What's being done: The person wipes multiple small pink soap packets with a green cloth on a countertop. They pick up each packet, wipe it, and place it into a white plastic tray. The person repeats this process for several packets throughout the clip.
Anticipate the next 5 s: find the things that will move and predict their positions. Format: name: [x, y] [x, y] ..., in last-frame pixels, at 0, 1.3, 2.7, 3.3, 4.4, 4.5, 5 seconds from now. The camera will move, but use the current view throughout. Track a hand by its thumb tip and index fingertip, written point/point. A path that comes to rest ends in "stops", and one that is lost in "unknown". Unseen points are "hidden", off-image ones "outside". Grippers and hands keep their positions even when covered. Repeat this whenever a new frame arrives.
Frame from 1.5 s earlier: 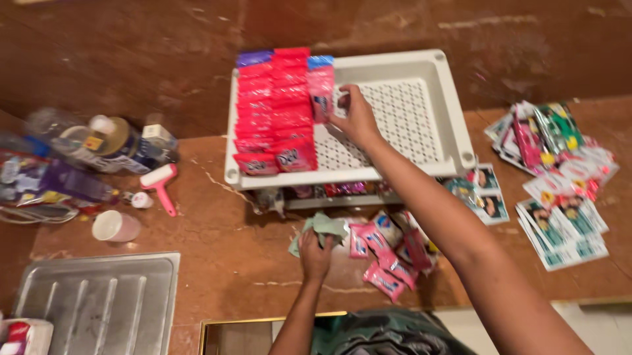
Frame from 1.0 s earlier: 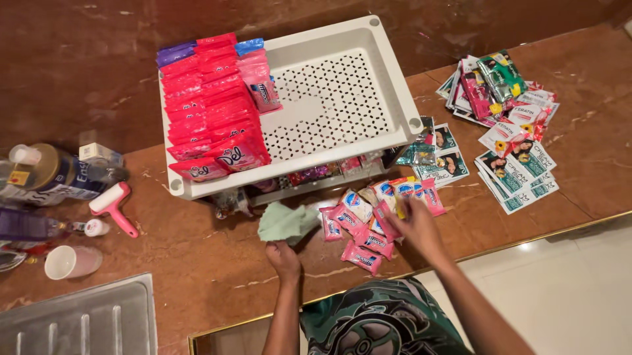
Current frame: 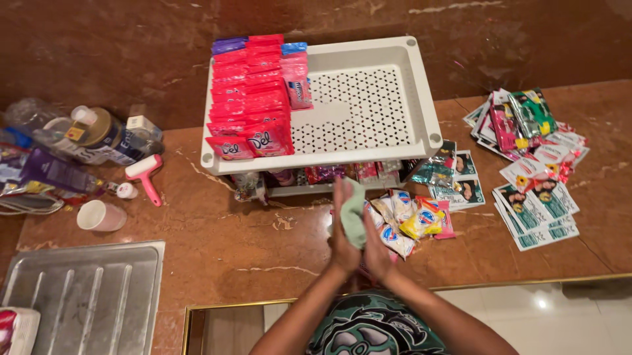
green cloth: [353, 213] [352, 230] [353, 213] [331, 200] [333, 213] stops
small pink soap packet: hidden [348, 192] hidden [346, 226] [358, 214] [363, 211] [360, 203]
left hand: [357, 213]/[336, 183] [345, 212]/[352, 206] [335, 204]/[334, 181] [318, 188]/[328, 172] [337, 210]/[341, 200] [335, 209]/[342, 203] [332, 203]/[335, 194]
right hand: [359, 231]/[359, 201] [366, 207]/[365, 175] [364, 230]/[345, 198] [351, 239]/[342, 209] [358, 217]/[349, 201] stops

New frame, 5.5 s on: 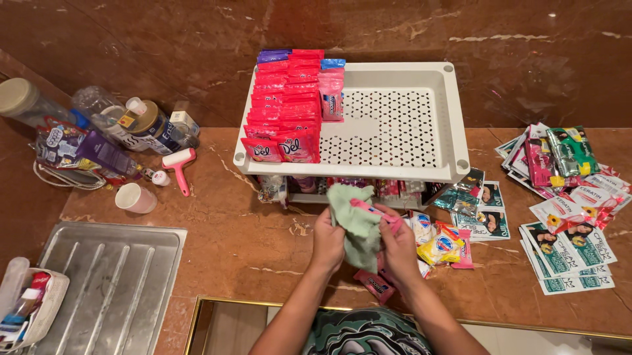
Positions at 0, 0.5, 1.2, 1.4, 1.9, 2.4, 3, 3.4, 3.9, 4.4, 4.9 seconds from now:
green cloth: [355, 223] [354, 232] [352, 209] [357, 207] [360, 216] [356, 226] [367, 226] [350, 214] [376, 233] [377, 241] [368, 252]
small pink soap packet: [378, 215] [377, 219] [354, 206] [359, 204] [367, 199] [369, 207] [379, 200] [367, 228] [395, 209] [380, 207] [373, 205]
left hand: [351, 218]/[351, 205] [349, 219]/[350, 208] [350, 216]/[357, 203] [354, 215]/[359, 200] [367, 224]/[373, 213] [372, 241]/[363, 212] [379, 241]/[371, 214] [350, 207]/[358, 207] [386, 240]/[379, 209] [370, 237]/[377, 219] [368, 229]/[376, 201]
right hand: [380, 225]/[374, 212] [383, 225]/[378, 212] [360, 240]/[360, 202] [369, 244]/[366, 200] [376, 234]/[364, 197] [382, 235]/[372, 194] [395, 232]/[380, 191] [367, 243]/[364, 214] [395, 214]/[402, 184] [382, 218]/[395, 181] [375, 214]/[377, 183]

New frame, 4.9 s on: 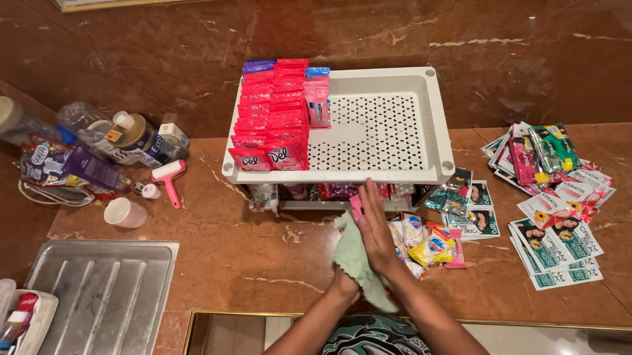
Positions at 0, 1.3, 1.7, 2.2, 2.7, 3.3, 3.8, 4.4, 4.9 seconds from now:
green cloth: [355, 256] [349, 229] [328, 228] [347, 237] [305, 230] [307, 240] stops
small pink soap packet: [358, 209] [371, 231] [360, 223] [369, 230] [338, 219] [316, 111] [313, 111] [313, 117] [313, 117]
left hand: [354, 233]/[361, 205] [341, 212]/[344, 205] [310, 206]/[316, 204] [340, 214]/[338, 206] [280, 223]/[291, 223] [325, 251]/[310, 230] [323, 250]/[308, 228] [324, 253]/[307, 234] [321, 261]/[315, 245]
right hand: [361, 218]/[361, 187] [363, 242]/[363, 217] [360, 233]/[369, 218] [357, 243]/[358, 218] [344, 233]/[348, 218] [321, 123]/[327, 116] [317, 124]/[324, 108] [350, 213]/[351, 206] [357, 252]/[362, 235]

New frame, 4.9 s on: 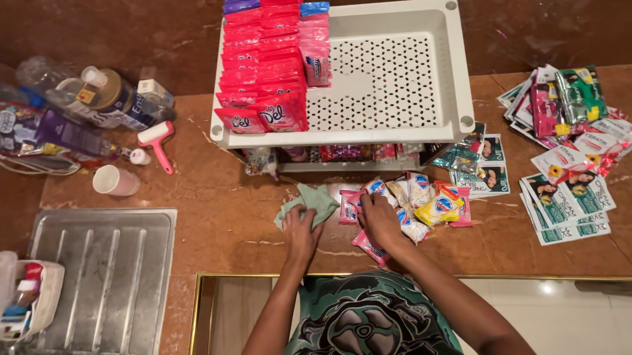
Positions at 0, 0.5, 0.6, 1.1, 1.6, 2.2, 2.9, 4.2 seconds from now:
green cloth: [309, 205] [350, 188] [358, 181] [338, 170] [336, 159] [331, 175] stops
small pink soap packet: [361, 204] hidden hidden hidden hidden hidden [342, 179] [347, 177]
left hand: [321, 226]/[315, 211] [348, 218]/[346, 207] [350, 218]/[352, 188] [339, 200]/[336, 161] [334, 190]/[321, 158] [313, 187]/[310, 154] [318, 202]/[343, 179] [323, 196]/[346, 175]
right hand: [359, 216]/[364, 199] [361, 192]/[364, 170] [359, 194]/[361, 173] [347, 199]/[347, 178] [345, 201]/[342, 179] [340, 218]/[335, 193] [350, 198]/[344, 176] [351, 199]/[343, 174]

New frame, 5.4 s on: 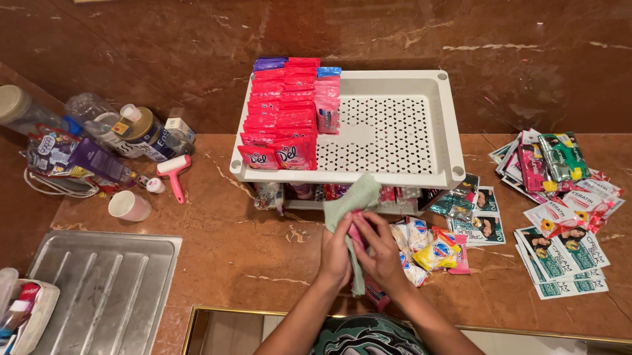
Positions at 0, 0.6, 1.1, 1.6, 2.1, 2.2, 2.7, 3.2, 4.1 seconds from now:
green cloth: [351, 207] [335, 204] [346, 200] [348, 205] [348, 217] [349, 214] [352, 217] [342, 211] [350, 204]
small pink soap packet: [357, 231] [357, 227] [364, 217] [371, 207] [356, 228] [353, 228] [354, 191] [353, 201] [352, 201]
left hand: [344, 214]/[357, 207] [337, 231]/[358, 208] [360, 229]/[370, 207] [364, 226]/[371, 210] [336, 203]/[344, 189] [327, 200]/[335, 185] [351, 235]/[353, 203] [343, 225]/[353, 202] [349, 220]/[352, 210]
right hand: [353, 244]/[354, 217] [361, 237]/[357, 216] [374, 230]/[367, 209] [383, 228]/[374, 206] [355, 247]/[354, 219] [358, 245]/[354, 218] [359, 224]/[360, 190] [362, 227]/[361, 195] [363, 243]/[358, 202]

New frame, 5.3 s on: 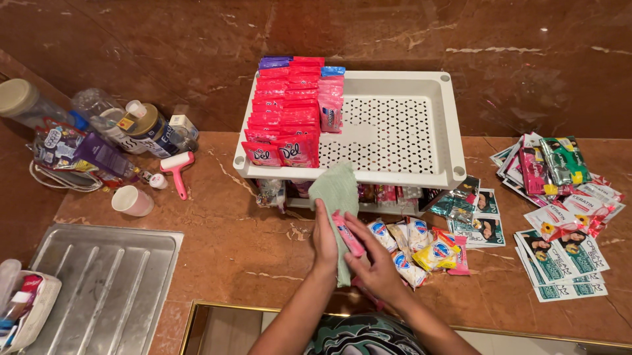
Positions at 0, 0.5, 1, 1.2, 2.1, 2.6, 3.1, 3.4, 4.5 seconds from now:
green cloth: [337, 199] [349, 222] [353, 215] [349, 208] [350, 198] [353, 217] [356, 235] [330, 207] [306, 232]
small pink soap packet: [348, 234] [364, 223] [358, 220] [368, 203] [350, 217] [348, 208] [354, 207] [348, 223] [332, 123]
left hand: [315, 204]/[336, 195] [345, 212]/[351, 207] [342, 219]/[360, 216] [358, 233]/[371, 221] [327, 220]/[360, 207] [327, 225]/[358, 220] [336, 235]/[360, 220] [332, 221]/[351, 210] [317, 231]/[313, 224]
right hand: [347, 258]/[349, 225] [369, 231]/[376, 216] [363, 238]/[364, 213] [367, 228]/[376, 202] [354, 239]/[358, 217] [354, 231]/[358, 210] [355, 230]/[360, 209] [346, 238]/[359, 218] [333, 130]/[340, 114]

